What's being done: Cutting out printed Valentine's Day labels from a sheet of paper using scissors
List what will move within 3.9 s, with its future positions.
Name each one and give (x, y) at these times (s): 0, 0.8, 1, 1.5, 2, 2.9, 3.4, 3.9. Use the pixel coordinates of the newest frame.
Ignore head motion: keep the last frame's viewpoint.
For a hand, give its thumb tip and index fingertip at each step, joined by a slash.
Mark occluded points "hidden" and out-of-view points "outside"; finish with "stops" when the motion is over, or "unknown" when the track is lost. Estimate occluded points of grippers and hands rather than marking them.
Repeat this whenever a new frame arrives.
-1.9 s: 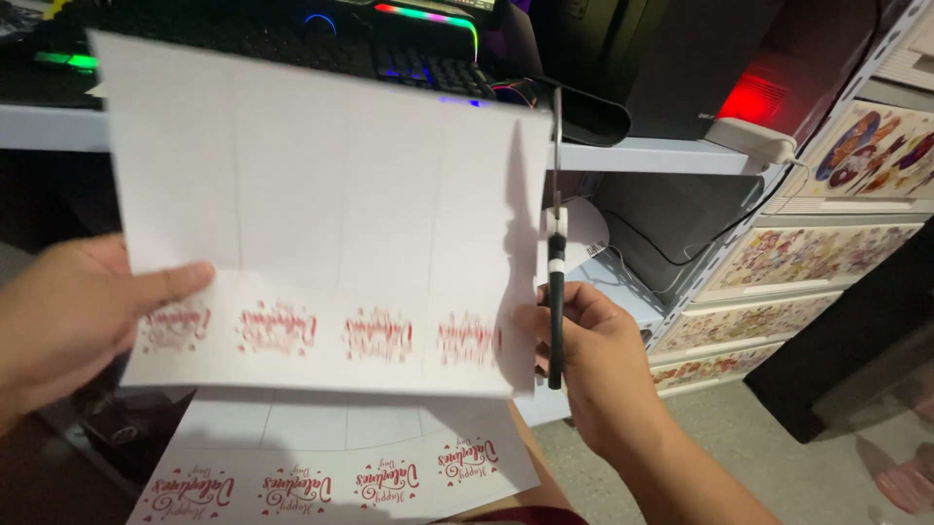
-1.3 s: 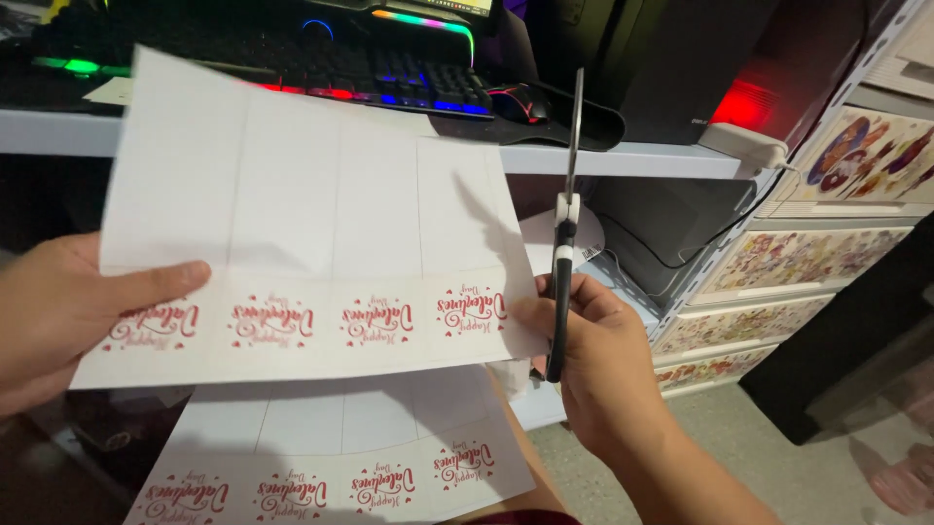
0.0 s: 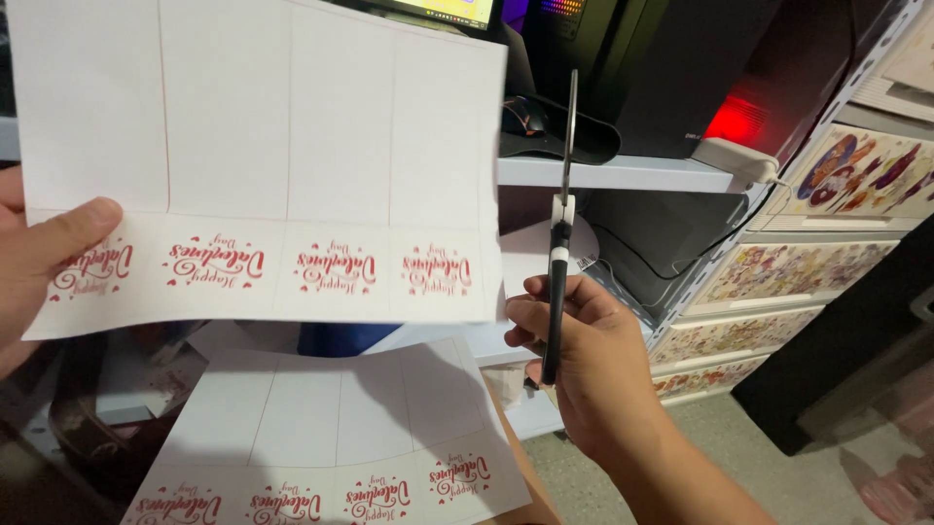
black and white scissors: (562, 222) (518, 238) (497, 281) (451, 290) (451, 279) stops
sheet of Valentine's labels: (270, 172) (285, 128) (260, 123) (205, 134) (203, 135) (205, 135) (202, 135) (213, 138)
left hand: (114, 208)/(118, 181) (97, 137)/(111, 119) (58, 122)/(72, 98) outside outside outside outside outside
right hand: (511, 306)/(534, 295) (508, 292)/(485, 311) (509, 321)/(448, 352) (485, 335)/(443, 400) (487, 323)/(448, 390) (489, 321)/(449, 388) (479, 322)/(447, 377) (480, 318)/(452, 388)

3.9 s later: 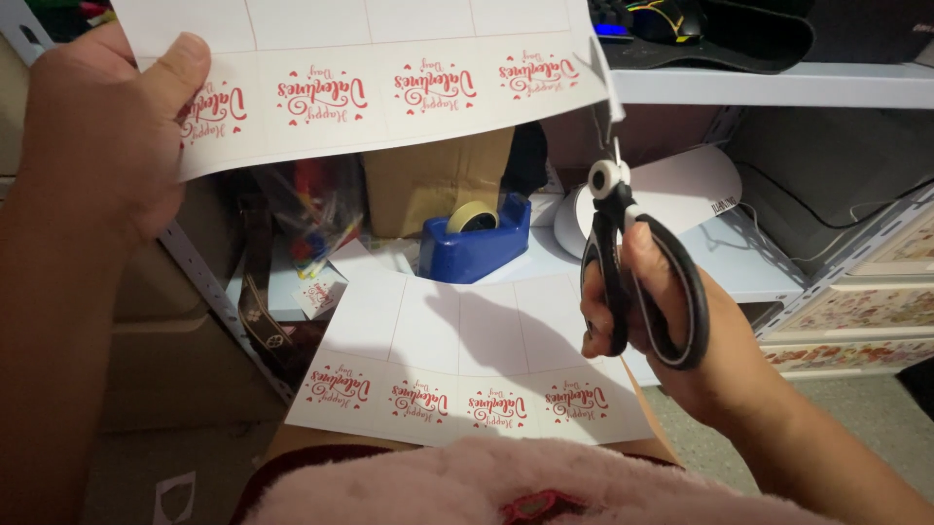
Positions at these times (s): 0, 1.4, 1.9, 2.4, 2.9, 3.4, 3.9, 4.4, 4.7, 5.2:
black and white scissors: (607, 182) (596, 191) (620, 219) (611, 218) (642, 144) (663, 274) (666, 123) (676, 51) (654, 135) (579, 243)
sheet of Valentine's labels: (372, 47) (377, 65) (401, 84) (400, 88) (424, 102) (426, 105) (444, 118) (450, 131) (438, 135) (335, 69)
left hand: (204, 39)/(207, 21) (220, 86)/(226, 75) (243, 107)/(257, 101) (241, 109)/(252, 105) (260, 126)/(277, 133) (259, 126)/(273, 137) (271, 140)/(284, 165) (276, 155)/(296, 166) (269, 156)/(290, 169) (182, 80)/(193, 78)
right hand: (637, 229)/(593, 302) (594, 240)/(581, 312) (618, 230)/(581, 278) (609, 234)/(587, 296) (616, 256)/(597, 272) (622, 284)/(596, 290) (629, 261)/(609, 258) (645, 278)/(614, 304) (628, 271)/(615, 309) (611, 296)/(548, 343)

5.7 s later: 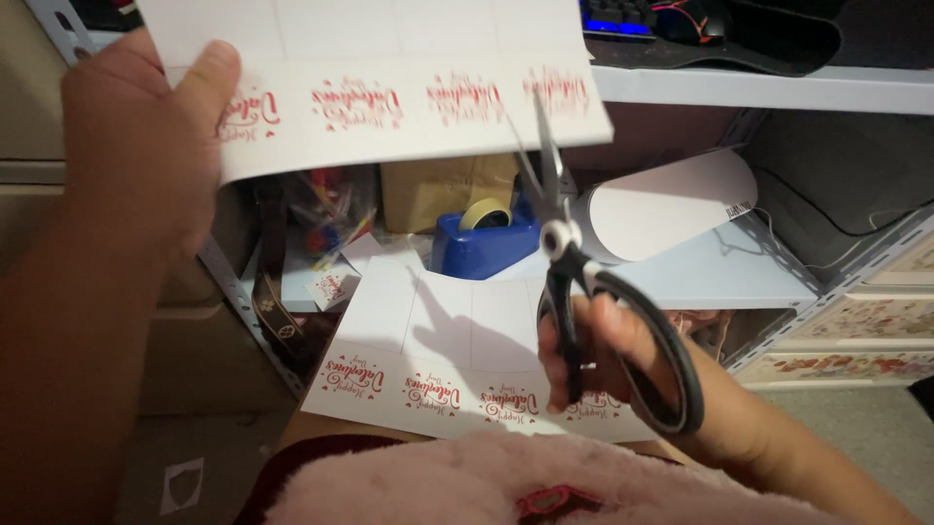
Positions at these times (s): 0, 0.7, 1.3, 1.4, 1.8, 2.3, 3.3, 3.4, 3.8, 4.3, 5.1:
black and white scissors: (559, 244) (565, 211) (562, 211) (560, 211) (562, 212) (560, 211) (556, 208) (555, 207) (572, 199) (569, 203) (599, 231)
sheet of Valentine's labels: (387, 61) (404, 57) (406, 57) (406, 58) (407, 61) (406, 63) (403, 60) (400, 57) (432, 68) (428, 77) (431, 92)
left hand: (231, 49)/(241, 47) (243, 62)/(247, 68) (243, 64)/(250, 70) (242, 65)/(247, 76) (243, 68)/(253, 66) (246, 70)/(256, 71) (243, 69)/(254, 64) (241, 67)/(254, 60) (271, 80)/(284, 76) (275, 83)/(290, 76) (310, 108)/(334, 96)
right hand: (603, 297)/(547, 342) (613, 263)/(552, 336) (609, 263)/(552, 337) (608, 263)/(551, 337) (610, 263)/(550, 337) (610, 260)/(552, 337) (591, 262)/(561, 340) (587, 263)/(558, 339) (595, 239)/(555, 311) (586, 241)/(554, 323) (589, 252)/(563, 300)

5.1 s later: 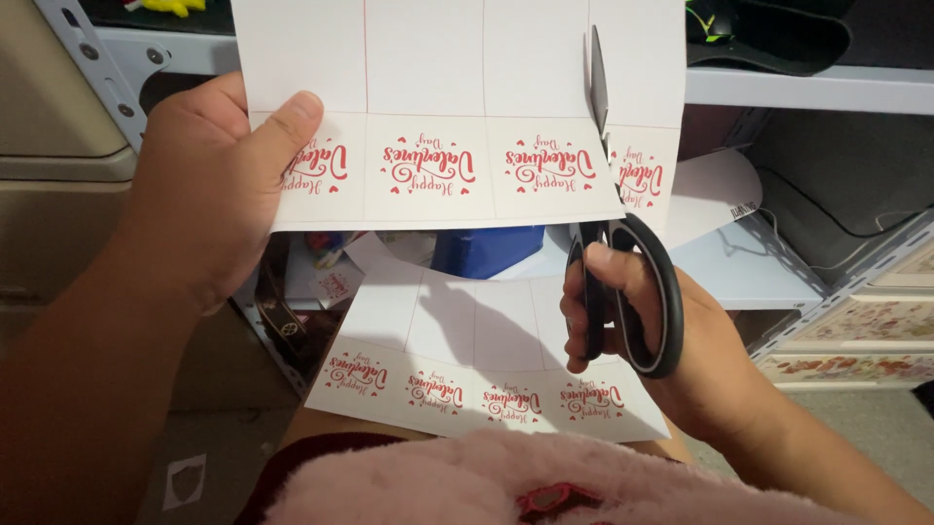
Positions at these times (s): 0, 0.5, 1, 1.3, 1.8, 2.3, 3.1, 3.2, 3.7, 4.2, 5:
black and white scissors: (606, 230) (604, 230) (643, 151) (640, 127) (671, 293) (659, 93) (659, 72) (651, 72) (556, 228) (578, 221) (541, 227)
sheet of Valentine's labels: (438, 90) (436, 93) (469, 106) (469, 102) (479, 123) (489, 139) (487, 163) (480, 167) (415, 223) (380, 172) (433, 56)
single Valentine's label strip: (642, 102) (637, 96) (687, 84) (684, 79) (703, 79) (702, 93) (692, 81) (686, 94) (571, 167) (534, 202) (480, 253)
left hand: (318, 106)/(341, 93) (321, 111)/(344, 97) (354, 135)/(384, 128) (355, 135)/(386, 121) (365, 153)/(393, 150) (373, 170)/(403, 173) (370, 196)/(398, 201) (366, 199)/(397, 201) (310, 244)/(335, 247) (283, 215)/(302, 210) (330, 46)/(339, 19)
right hand: (595, 252)/(568, 300) (587, 252)/(574, 312) (597, 287)/(577, 276) (613, 252)/(593, 292) (605, 297)/(588, 298) (627, 306)/(596, 298) (628, 297)/(629, 289) (622, 307)/(618, 307) (566, 347)/(537, 348) (583, 252)/(553, 305) (579, 280)/(538, 325)

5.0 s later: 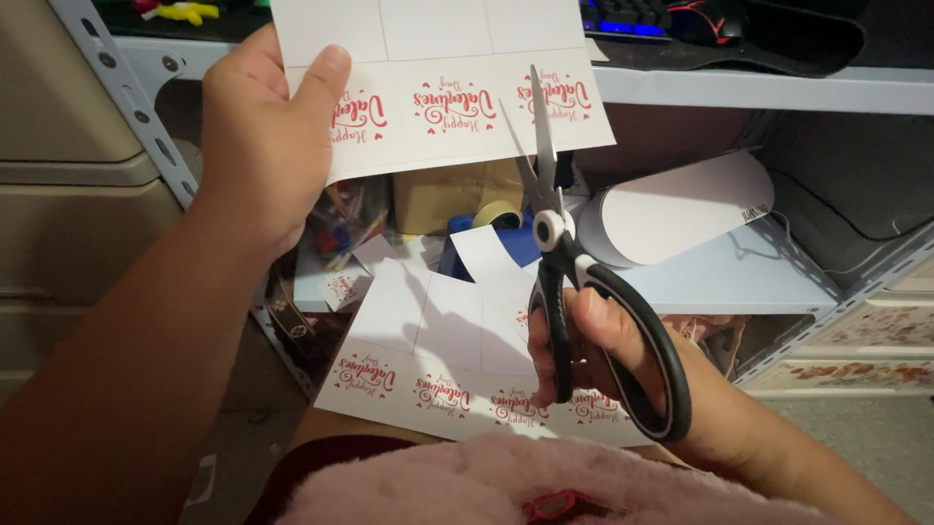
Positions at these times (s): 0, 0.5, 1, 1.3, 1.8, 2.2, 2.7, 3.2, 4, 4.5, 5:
black and white scissors: (552, 233) (551, 228) (549, 226) (550, 225) (551, 222) (549, 222) (544, 226) (544, 225) (572, 225) (569, 223) (566, 230)
sheet of Valentine's labels: (442, 61) (456, 67) (460, 68) (460, 66) (459, 62) (456, 62) (453, 71) (451, 71) (498, 89) (493, 87) (481, 104)
left hand: (339, 53)/(348, 26) (353, 56)/(363, 31) (357, 60)/(369, 32) (355, 59)/(369, 32) (355, 57)/(366, 30) (355, 58)/(368, 28) (354, 66)/(368, 37) (355, 69)/(367, 39) (405, 104)/(420, 82) (405, 102)/(420, 81) (438, 136)/(368, 5)
right hand: (591, 288)/(548, 333) (579, 283)/(537, 343) (583, 278)/(537, 344) (582, 278)/(533, 339) (582, 271)/(533, 341) (587, 269)/(533, 339) (574, 269)/(535, 354) (571, 273)/(541, 358) (596, 252)/(550, 349) (583, 258)/(553, 343) (571, 266)/(553, 349)

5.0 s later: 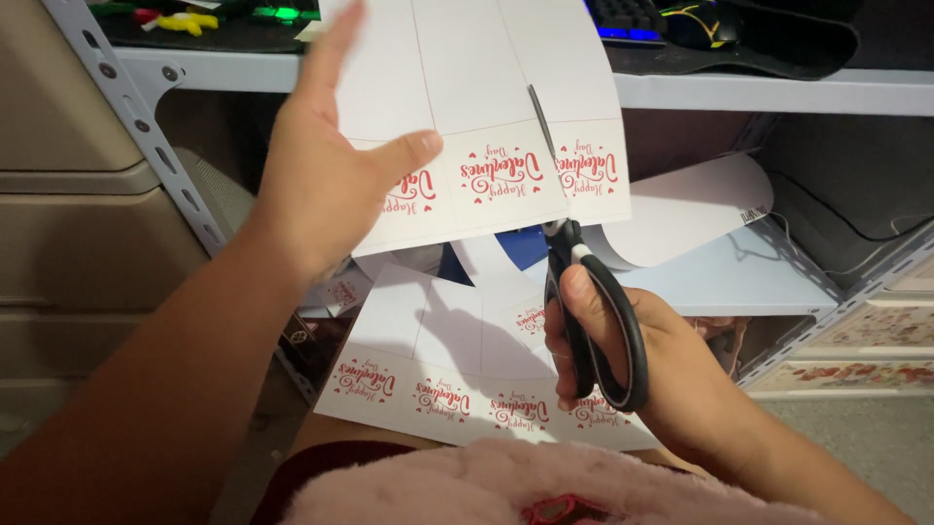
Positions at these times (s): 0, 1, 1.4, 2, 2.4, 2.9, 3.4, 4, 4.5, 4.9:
black and white scissors: (560, 232) (588, 241) (587, 245) (633, 242) (631, 259) (656, 249) (640, 340) (612, 175) (586, 217) (568, 256)
sheet of Valentine's labels: (474, 109) (477, 113) (469, 112) (487, 125) (486, 126) (502, 150) (498, 156) (500, 191) (480, 226) (439, 162)
single Valentine's label strip: (581, 109) (607, 119) (601, 106) (640, 118) (632, 112) (659, 104) (641, 102) (639, 127) (587, 150) hidden
left hand: (432, 141)/(363, 14) (462, 165)/(415, 40) (463, 164)/(418, 39) (484, 188)/(447, 53) (478, 153)/(436, 37) (488, 177)/(462, 47) (488, 188)/(463, 56) (485, 230)/(464, 102) (465, 255)/(444, 143) (417, 182)/(386, 70)
right hand: (565, 268)/(549, 351) (592, 252)/(558, 340) (572, 264)/(561, 344) (584, 257)/(563, 308) (578, 260)/(569, 335) (593, 319)/(568, 337) (607, 321)/(573, 346) (609, 312)/(591, 297) (571, 319)/(565, 319) (591, 274)/(532, 338)

